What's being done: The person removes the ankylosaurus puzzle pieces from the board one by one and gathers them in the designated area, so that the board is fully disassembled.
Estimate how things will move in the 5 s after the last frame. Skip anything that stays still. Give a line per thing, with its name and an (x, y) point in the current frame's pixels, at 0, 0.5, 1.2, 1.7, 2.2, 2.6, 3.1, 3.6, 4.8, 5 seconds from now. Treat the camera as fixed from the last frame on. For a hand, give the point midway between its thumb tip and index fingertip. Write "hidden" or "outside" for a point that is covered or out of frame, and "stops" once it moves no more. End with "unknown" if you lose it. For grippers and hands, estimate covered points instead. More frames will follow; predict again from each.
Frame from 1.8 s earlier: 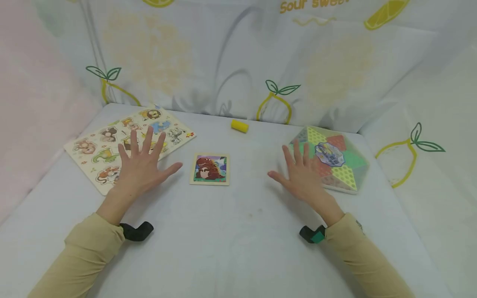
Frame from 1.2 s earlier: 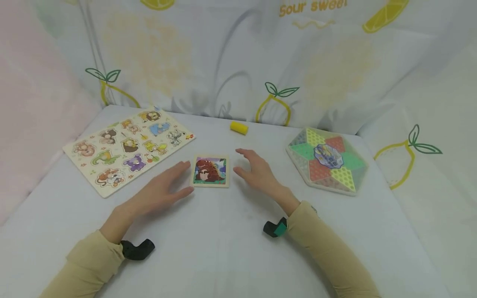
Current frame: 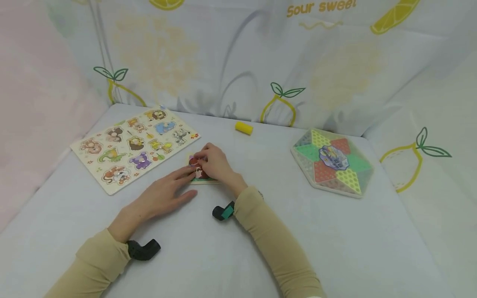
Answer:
red and purple jigsaw piece: (196, 161) (196, 161) (195, 160) (195, 161) (195, 159) (195, 158) (196, 158) (217, 150) (230, 156) (230, 156)
right hand: (192, 159) (192, 159) (192, 159) (192, 159) (190, 157) (189, 157) (191, 155) (212, 146) (225, 151) (226, 152)

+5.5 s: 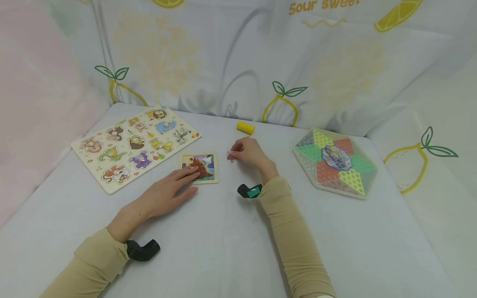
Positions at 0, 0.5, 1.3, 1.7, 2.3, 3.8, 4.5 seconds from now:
right hand: (227, 153) (226, 153) (221, 143) (213, 142) (198, 155) (195, 160) (195, 159)

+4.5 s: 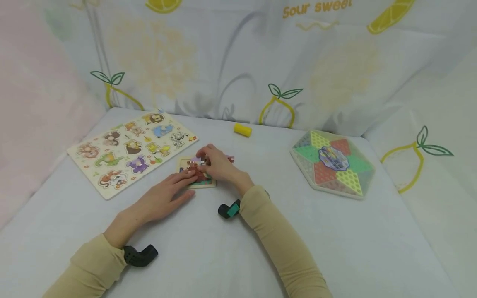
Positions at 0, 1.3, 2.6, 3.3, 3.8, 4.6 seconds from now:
pink and dark red jigsaw piece: (198, 161) (200, 156) (245, 156) stops
right hand: (192, 162) (195, 156) (242, 153) (241, 158) (241, 158) (224, 145)

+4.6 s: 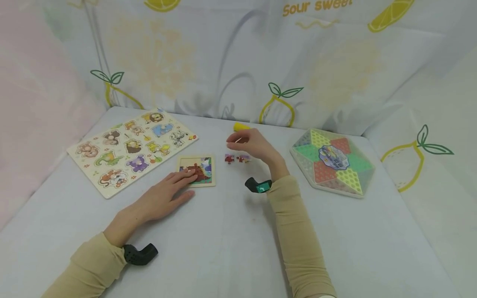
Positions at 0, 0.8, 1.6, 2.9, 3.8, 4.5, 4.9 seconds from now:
right hand: (223, 144) (242, 146) (204, 165) (198, 165) stops

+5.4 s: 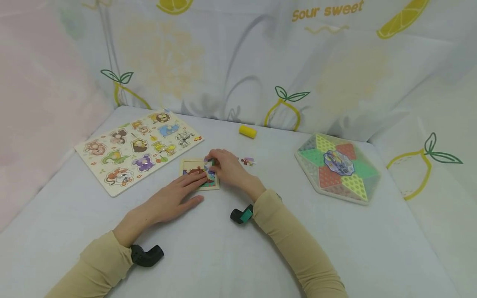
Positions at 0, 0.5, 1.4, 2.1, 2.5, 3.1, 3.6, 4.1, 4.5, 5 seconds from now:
white and green jigsaw piece: (209, 164) (209, 164) (231, 161) (254, 154) (261, 161) (265, 162) stops
right hand: (203, 164) (203, 164) (226, 157) (250, 153) (259, 159) (262, 160) (262, 162) (261, 160) (251, 148) (232, 155)

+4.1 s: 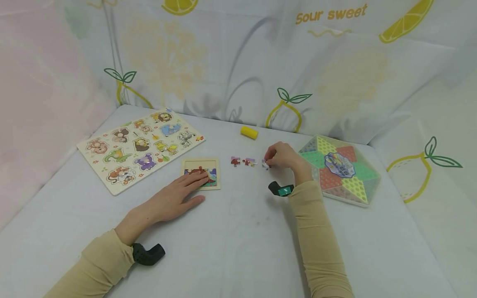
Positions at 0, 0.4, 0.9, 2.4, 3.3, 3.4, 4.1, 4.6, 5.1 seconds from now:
right hand: (262, 161) (252, 149) (234, 156) (193, 162) (189, 168) stops

